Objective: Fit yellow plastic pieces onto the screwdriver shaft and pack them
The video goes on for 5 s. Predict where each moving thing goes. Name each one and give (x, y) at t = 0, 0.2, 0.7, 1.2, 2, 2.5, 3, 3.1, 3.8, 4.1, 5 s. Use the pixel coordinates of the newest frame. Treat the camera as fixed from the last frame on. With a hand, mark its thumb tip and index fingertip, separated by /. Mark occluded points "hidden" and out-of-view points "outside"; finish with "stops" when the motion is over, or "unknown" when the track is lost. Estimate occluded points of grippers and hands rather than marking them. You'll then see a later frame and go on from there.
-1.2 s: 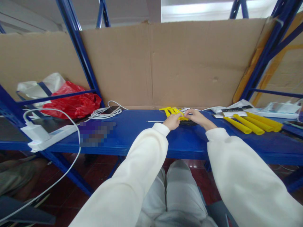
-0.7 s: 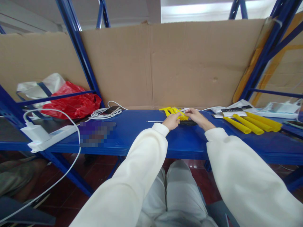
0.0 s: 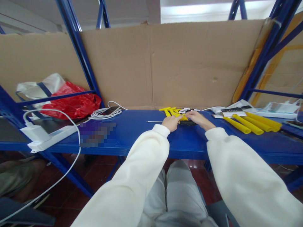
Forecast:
yellow T-shaped plastic scraper: (180, 117) (180, 117) (169, 116) (169, 117) (171, 123) (171, 125) (172, 126) (172, 126) (172, 126) (173, 125) (167, 121)
left hand: (176, 123)/(182, 117) (175, 122)/(182, 115) (172, 115)/(174, 105) (170, 116)/(172, 106) (177, 117)/(176, 108) (178, 119)/(177, 112) (180, 120)/(179, 112) (180, 121)/(179, 112) (182, 120)/(180, 112) (183, 119)/(182, 111) (170, 113)/(168, 108)
right hand: (185, 116)/(183, 118) (185, 115)/(184, 116) (201, 117)/(200, 118) (202, 118)/(201, 118) (201, 119)/(199, 117) (196, 114)/(194, 114) (182, 111)/(182, 113) (182, 112)/(182, 113) (179, 111)/(182, 112) (180, 109)/(182, 109) (185, 121)/(189, 119)

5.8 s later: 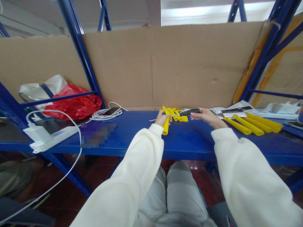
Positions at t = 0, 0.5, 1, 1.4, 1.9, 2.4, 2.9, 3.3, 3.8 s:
black and yellow screwdriver: (180, 114) (190, 110) (193, 109) (204, 109) (208, 108) stops
right hand: (187, 114)/(190, 113) (199, 97)/(203, 105) (204, 95)/(206, 102) (224, 99)/(222, 101) (232, 100)/(231, 102) (229, 101)/(227, 102) stops

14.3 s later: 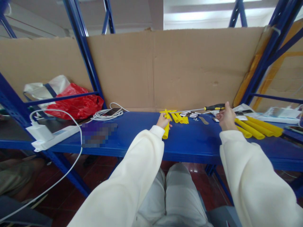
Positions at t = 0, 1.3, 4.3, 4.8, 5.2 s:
yellow T-shaped plastic scraper: (167, 126) (167, 126) (164, 122) (165, 118) (167, 121)
black and yellow screwdriver: (203, 109) (204, 108) (206, 111) (194, 116) (192, 120)
left hand: (170, 120)/(168, 114) (172, 118)/(168, 114) (165, 114)/(161, 106) (167, 117)/(166, 108) (170, 122)/(170, 112)
right hand: (226, 103)/(225, 108) (228, 102)/(227, 109) (229, 105)/(227, 107) (210, 109)/(209, 110) unknown

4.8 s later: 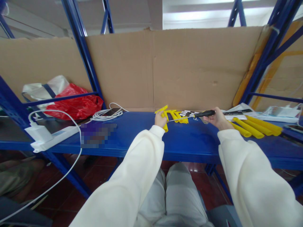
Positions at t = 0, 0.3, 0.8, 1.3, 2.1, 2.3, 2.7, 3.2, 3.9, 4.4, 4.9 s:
yellow T-shaped plastic scraper: (164, 118) (167, 121) (168, 123) (168, 124) (171, 125) (172, 126) (172, 126) (171, 124) (162, 114) (157, 113) (172, 118)
black and yellow screwdriver: (194, 116) (191, 119) (189, 124) (189, 124) (189, 124) (189, 124) (189, 124) (189, 124) (189, 124) (189, 124) hidden
black and white card sleeve: hidden hidden hidden hidden hidden hidden hidden (192, 101) (183, 108) (175, 114) (174, 116)
left hand: (167, 117)/(166, 108) (170, 122)/(170, 112) (173, 121)/(166, 111) (166, 119)/(169, 115) (167, 120)/(171, 119) (168, 120)/(171, 118) (169, 120)/(172, 118) (169, 121)/(169, 123) (163, 110)/(164, 110) (160, 112)/(160, 111) (172, 113)/(169, 113)

